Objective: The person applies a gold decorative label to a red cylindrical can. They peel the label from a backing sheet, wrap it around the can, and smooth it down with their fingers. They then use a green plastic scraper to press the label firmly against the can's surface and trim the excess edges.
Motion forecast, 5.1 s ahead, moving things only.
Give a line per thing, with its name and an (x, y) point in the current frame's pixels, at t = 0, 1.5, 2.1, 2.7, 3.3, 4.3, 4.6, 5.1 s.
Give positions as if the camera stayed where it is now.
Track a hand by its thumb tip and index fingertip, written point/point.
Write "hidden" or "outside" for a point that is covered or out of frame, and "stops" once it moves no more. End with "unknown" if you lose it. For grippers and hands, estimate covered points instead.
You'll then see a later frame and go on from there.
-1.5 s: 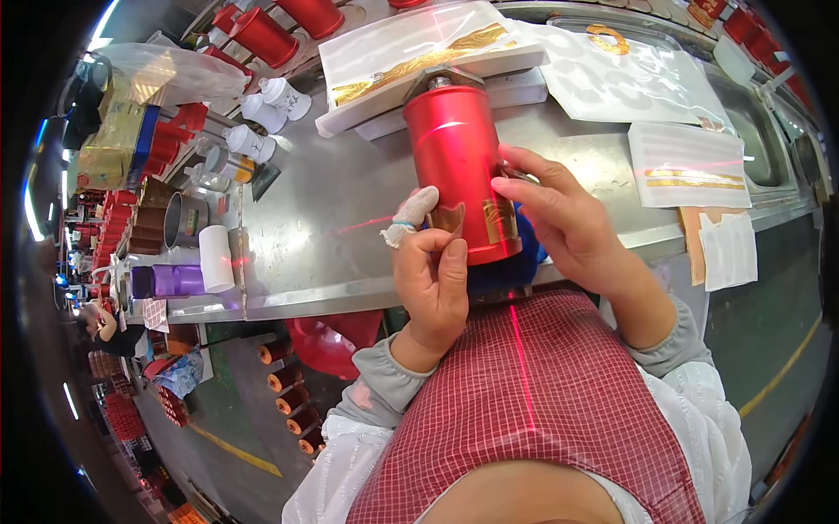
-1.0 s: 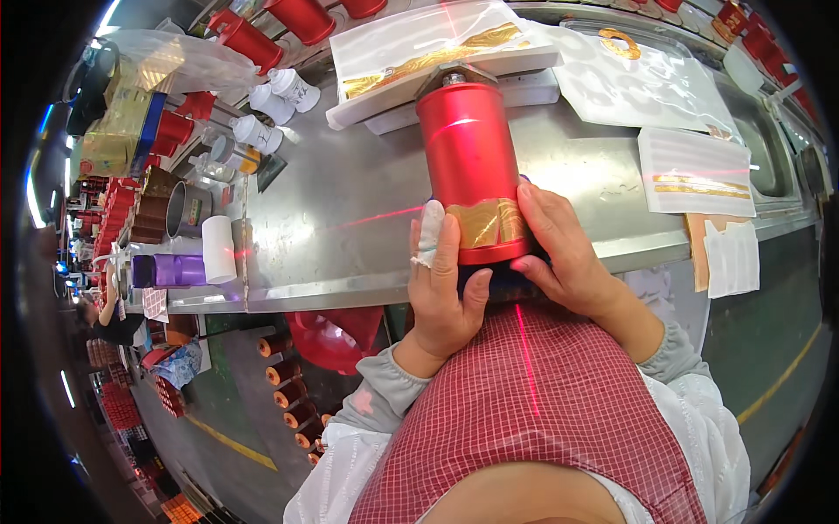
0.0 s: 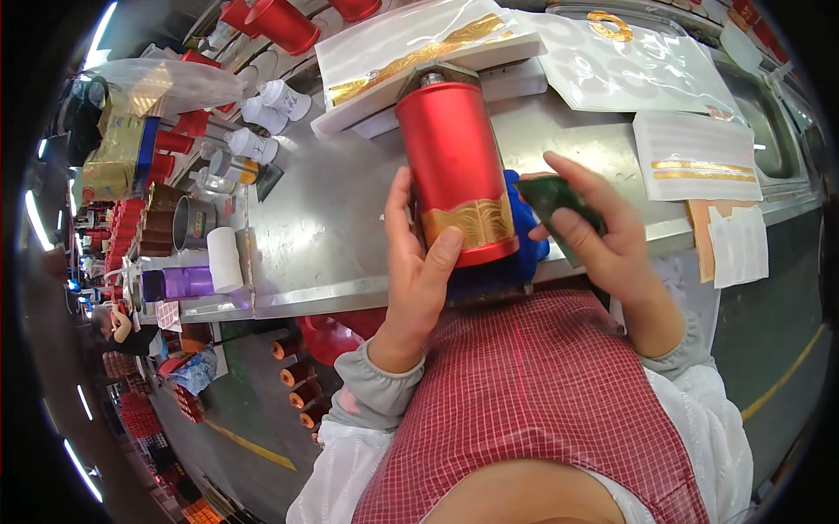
green plastic scraper: (560, 210) hidden hidden hidden (472, 170) (491, 209) (519, 254) (527, 215)
left hand: (460, 230)/(407, 170) (466, 208)/(403, 158) (457, 212)/(405, 159) (495, 274)/(473, 235) (496, 256)/(419, 178) (492, 261)/(412, 187) (496, 261)/(419, 188) (490, 262)/(410, 191)
right hand: (544, 228)/(536, 166) (507, 264)/(500, 200) (508, 260)/(499, 199) (512, 255)/(498, 200) (478, 204)/(480, 177) (502, 208)/(495, 190) (509, 239)/(509, 218) (511, 242)/(508, 220)

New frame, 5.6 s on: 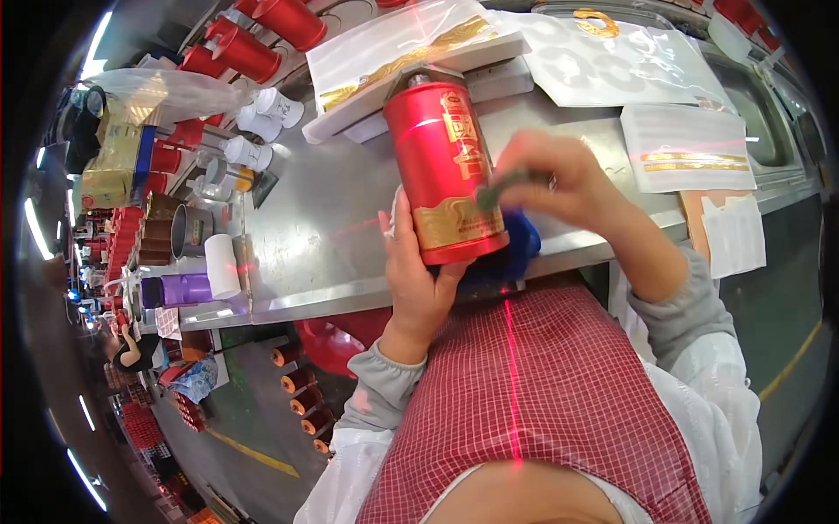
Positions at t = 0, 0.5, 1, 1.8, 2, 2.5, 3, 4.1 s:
wide gold decorative label: (456, 221) (459, 226) (443, 234) (451, 226) (454, 223) (459, 219) (457, 226) (455, 226)
green plastic scraper: (509, 186) (490, 181) (481, 252) (498, 247) (485, 257) (491, 163) (497, 211) (495, 217)
right hand: (508, 225)/(505, 204) (493, 209)/(489, 186) (460, 218)/(464, 193) (488, 234)/(480, 207) (488, 242)/(478, 218) (489, 208)/(486, 188) (496, 219)/(496, 199) (499, 214)/(495, 195)

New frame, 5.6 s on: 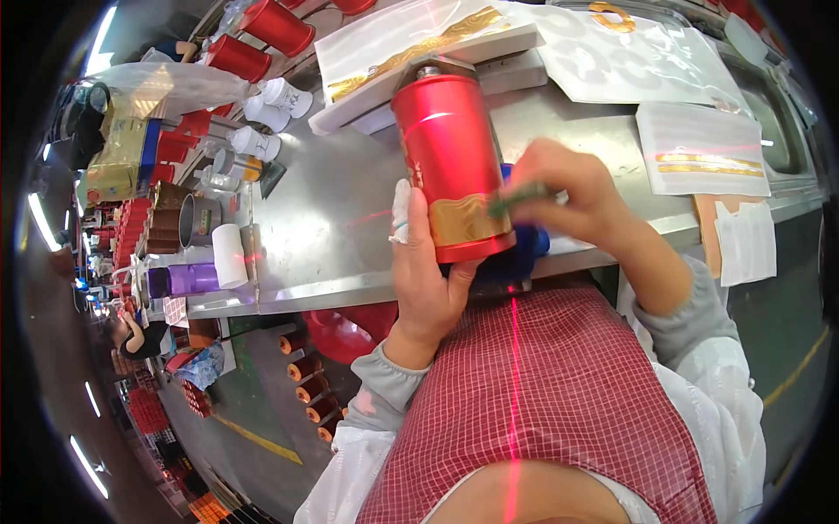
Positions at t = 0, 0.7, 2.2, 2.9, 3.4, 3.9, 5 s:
green plastic scraper: (522, 198) (521, 204) (521, 243) (514, 209) (513, 203) (543, 185) (527, 181)
left hand: (483, 256)/(408, 194) (473, 254)/(406, 197) (469, 258)/(400, 199) (479, 258)/(399, 196) (473, 260)/(402, 199) (492, 253)/(414, 192) (461, 256)/(410, 197)
right hand: (512, 225)/(513, 204) (514, 235)/(513, 212) (516, 231)/(513, 209) (515, 220)/(518, 197) (518, 225)/(520, 199) (540, 204)/(537, 186) (522, 227)/(519, 200)

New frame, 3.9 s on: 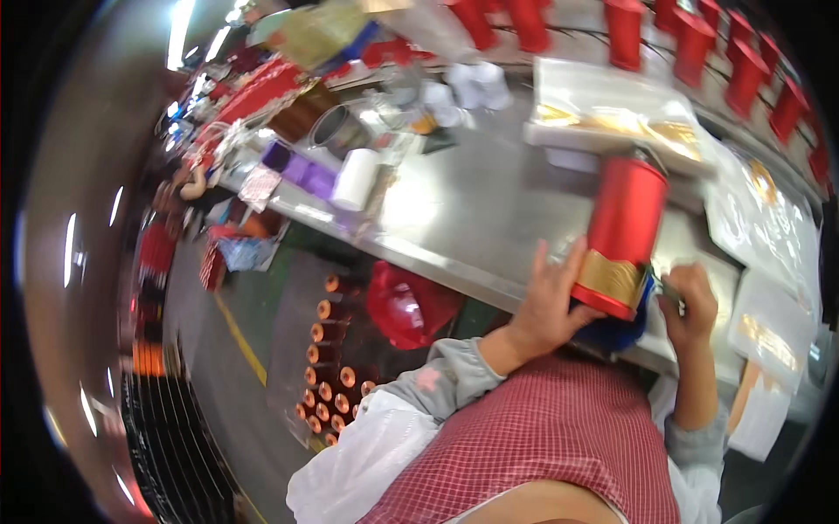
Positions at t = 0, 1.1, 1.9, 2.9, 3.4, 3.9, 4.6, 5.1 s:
red cylindrical can: (620, 236) (610, 233) (603, 235) (610, 235) (610, 236) (609, 230) (615, 237) (615, 236)
wide gold decorative label: (611, 278) (595, 277) (585, 280) (595, 280) (593, 279) (598, 274) stops
green plastic scraper: (666, 288) (660, 279) (638, 297) (638, 319) (646, 307) hidden hidden hidden
left hand: (604, 318)/(574, 237) (588, 307)/(566, 238) (586, 310)/(561, 239) (595, 314)/(566, 232) (584, 307)/(566, 247) (600, 311)/(601, 252) stops
right hand: (655, 301)/(662, 287) (637, 311)/(649, 290) (634, 313)/(647, 296) (635, 307)/(644, 291) (641, 310)/(649, 296) (758, 348)/(764, 322) (766, 366)/(771, 347) (756, 357)/(762, 343)

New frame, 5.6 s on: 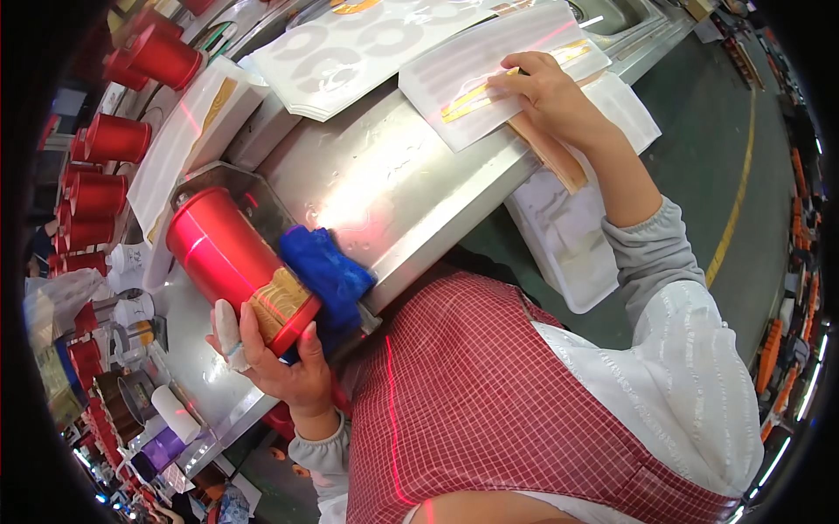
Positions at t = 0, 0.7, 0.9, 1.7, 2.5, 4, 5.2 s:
red cylindrical can: (241, 267) (241, 266) (241, 266) (240, 269) (241, 269) (228, 282) (230, 271)
thin gold label strip: (501, 90) (490, 92) (487, 96) (222, 429) (245, 388) (245, 383) (270, 350)
right hand: (519, 95)/(501, 84) (513, 96)/(504, 89) (507, 95)/(505, 89) (331, 302)/(323, 295) (335, 294)/(338, 278) (349, 296)/(361, 272) (357, 277)/(370, 256)

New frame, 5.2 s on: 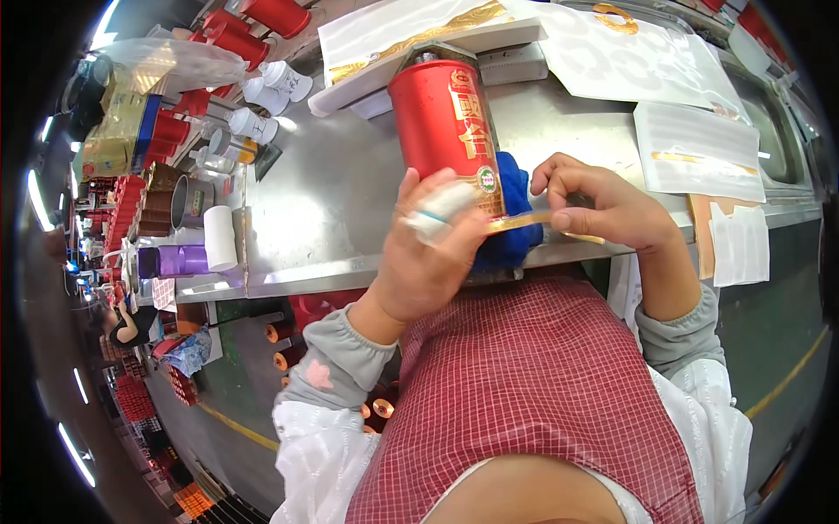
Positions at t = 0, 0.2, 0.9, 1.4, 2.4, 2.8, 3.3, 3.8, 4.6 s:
wide gold decorative label: (485, 194) (462, 197) (462, 198) (460, 198) stops
green plastic scraper: hidden hidden hidden hidden (587, 196) (583, 199) (574, 197) (570, 197) (554, 194)
thin gold label strip: (522, 220) (499, 224) (492, 225) (517, 222) (521, 219) (520, 219) (513, 217) (507, 220) (506, 219)
left hand: (481, 243)/(477, 224) (451, 245)/(432, 228) (469, 240)/(441, 210) (469, 263)/(482, 264) (465, 260)/(478, 269) (467, 256)/(485, 261) (458, 258)/(479, 260) stops
right hand: (553, 225)/(563, 218) (552, 219)/(566, 215) (549, 217)/(566, 218) (559, 210)/(567, 218) (559, 220)/(575, 215) (555, 219)/(572, 218) (544, 215)/(558, 216) (538, 216)/(550, 214) (524, 214)/(540, 214)

